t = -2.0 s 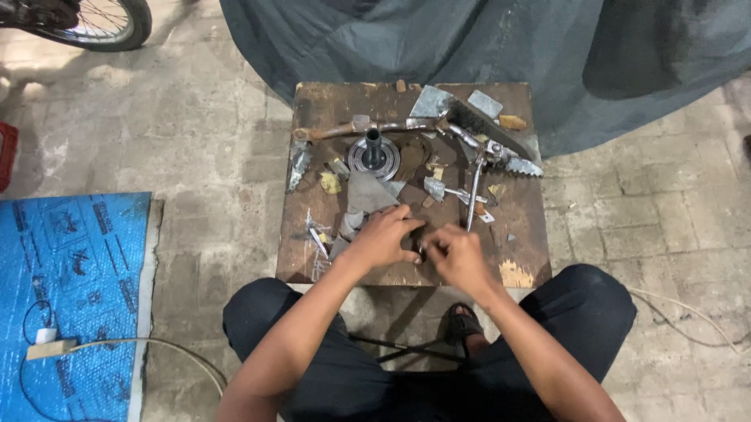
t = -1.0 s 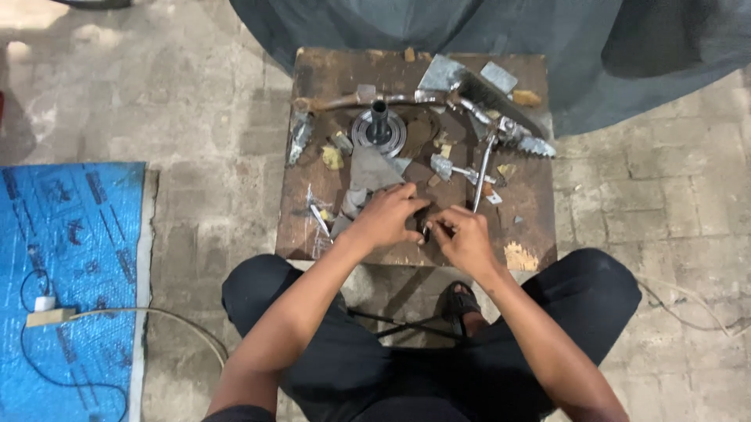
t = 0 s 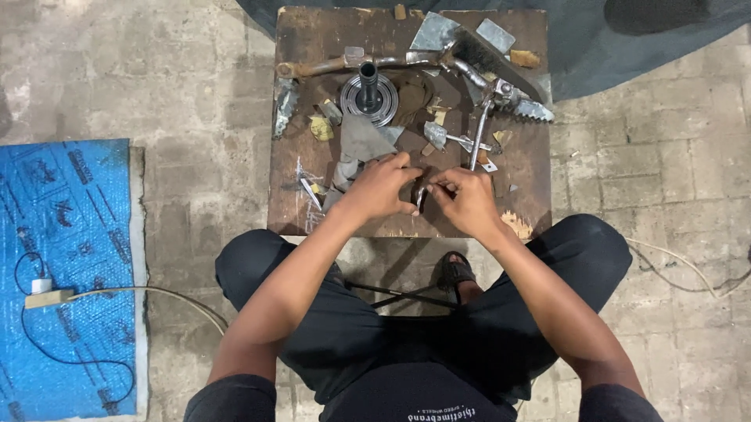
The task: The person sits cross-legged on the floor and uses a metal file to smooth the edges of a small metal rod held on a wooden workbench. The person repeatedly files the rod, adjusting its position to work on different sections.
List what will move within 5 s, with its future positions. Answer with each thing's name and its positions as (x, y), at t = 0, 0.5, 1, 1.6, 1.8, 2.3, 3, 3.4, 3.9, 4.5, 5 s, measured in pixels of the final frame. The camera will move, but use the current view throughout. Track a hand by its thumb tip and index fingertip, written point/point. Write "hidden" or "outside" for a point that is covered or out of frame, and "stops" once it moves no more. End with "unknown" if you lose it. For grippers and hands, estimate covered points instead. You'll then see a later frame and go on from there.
small abrasive piece (sandpaper or file): (429, 188) (424, 202) (425, 195) (426, 191) (422, 195) (418, 199) (427, 191) (419, 200) (421, 196) stops
right hand: (434, 188)/(430, 182) (427, 201)/(419, 198) (426, 200)/(421, 195) (427, 192)/(425, 188) (424, 201)/(421, 198) (421, 204)/(419, 201) (430, 193)/(426, 189) (421, 205)/(419, 202) (420, 202)/(417, 198) (422, 201)/(419, 197) (423, 196)/(419, 192)

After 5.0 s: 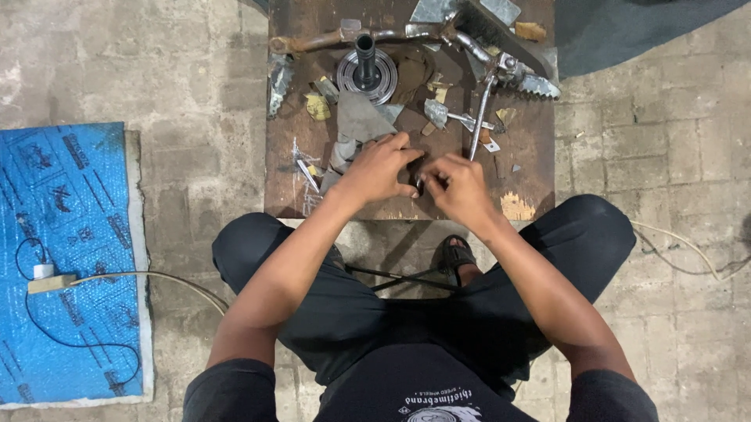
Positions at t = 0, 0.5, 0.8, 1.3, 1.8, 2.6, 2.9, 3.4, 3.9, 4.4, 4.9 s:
small abrasive piece (sandpaper or file): (422, 176) (425, 171) (422, 174) (434, 163) (439, 163) (462, 165) (463, 166) (448, 164) (434, 162) (428, 165) (423, 170)
right hand: (425, 179)/(420, 174) (427, 176)/(420, 173) (422, 179)/(419, 174) (435, 167)/(431, 163) (438, 169)/(436, 163) (463, 167)/(461, 163) (463, 169)/(462, 164) (449, 166)/(447, 161) (435, 164)/(431, 159) (431, 165)/(425, 163) (428, 169)/(425, 174)

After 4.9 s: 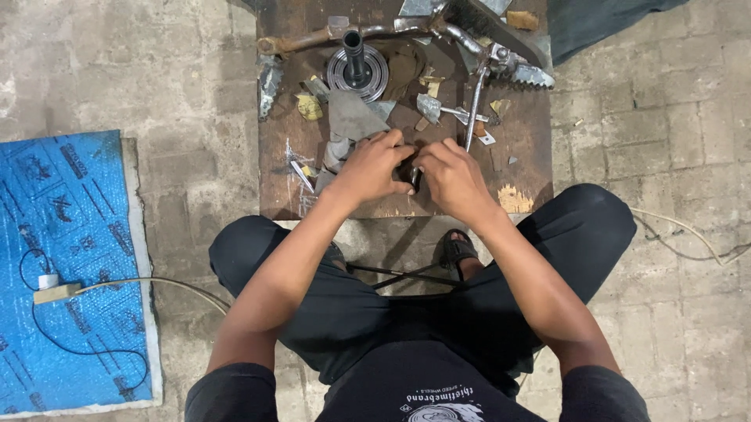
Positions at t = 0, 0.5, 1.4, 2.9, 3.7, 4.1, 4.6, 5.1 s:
right hand: (422, 163)/(420, 168) (430, 162)/(423, 165) (427, 160)/(422, 164) (424, 180)/(420, 176) stops

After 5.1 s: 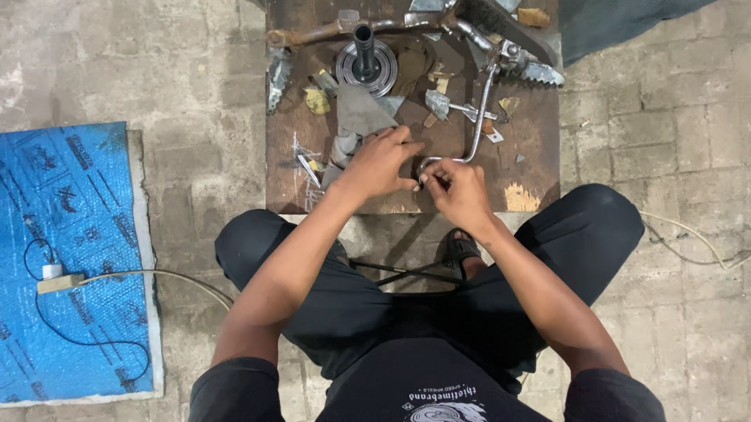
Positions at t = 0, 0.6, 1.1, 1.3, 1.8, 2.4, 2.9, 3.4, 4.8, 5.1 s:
small abrasive piece (sandpaper or file): (425, 175) (423, 172) (422, 178) (422, 173) (423, 176) (423, 171) (421, 179) (423, 176) (427, 160) (427, 159)

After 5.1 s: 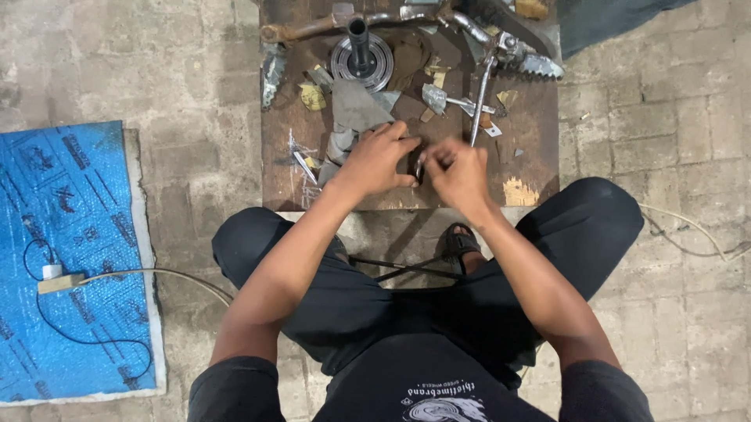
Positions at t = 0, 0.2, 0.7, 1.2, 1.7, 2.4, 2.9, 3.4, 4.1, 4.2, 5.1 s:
small abrasive piece (sandpaper or file): (426, 156) (423, 162) (429, 152) (420, 160) (420, 159) (451, 156) (446, 156) (439, 154) (444, 154) (436, 153) (422, 164)
right hand: (425, 160)/(425, 157) (424, 167)/(425, 162) (429, 154)/(432, 150) (422, 165)/(423, 158) (423, 164)/(424, 157) (454, 159)/(453, 154) (446, 158)/(448, 153) (439, 160)/(441, 155) (447, 155)/(449, 152) (439, 155)/(439, 152) (426, 179)/(423, 169)

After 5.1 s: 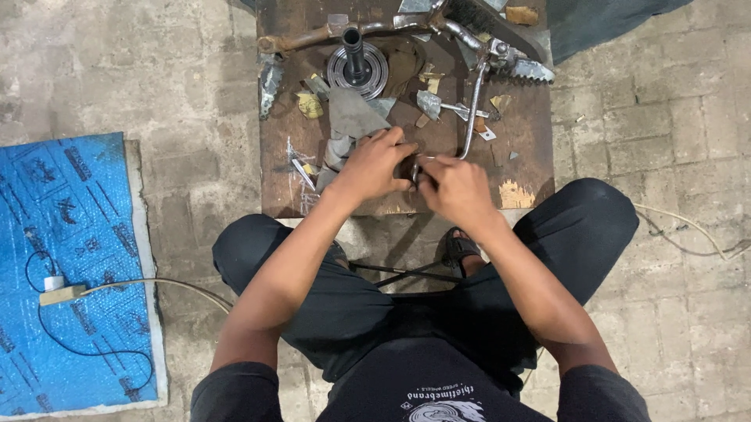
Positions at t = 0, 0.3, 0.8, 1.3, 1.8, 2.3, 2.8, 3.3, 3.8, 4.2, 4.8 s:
small abrasive piece (sandpaper or file): (419, 166) (422, 165) (431, 154) (430, 155) (428, 158) (427, 157) (425, 159) (421, 161) (424, 161) (425, 160) (435, 151)
right hand: (423, 181)/(421, 171) (423, 169)/(424, 165) (438, 157)/(434, 156) (435, 157)/(431, 157) (435, 157)/(432, 160) (433, 155)/(432, 164) (429, 157)/(428, 164) (423, 163)/(428, 169) (428, 162)/(432, 172) (430, 159)/(433, 168) (437, 152)/(437, 154)

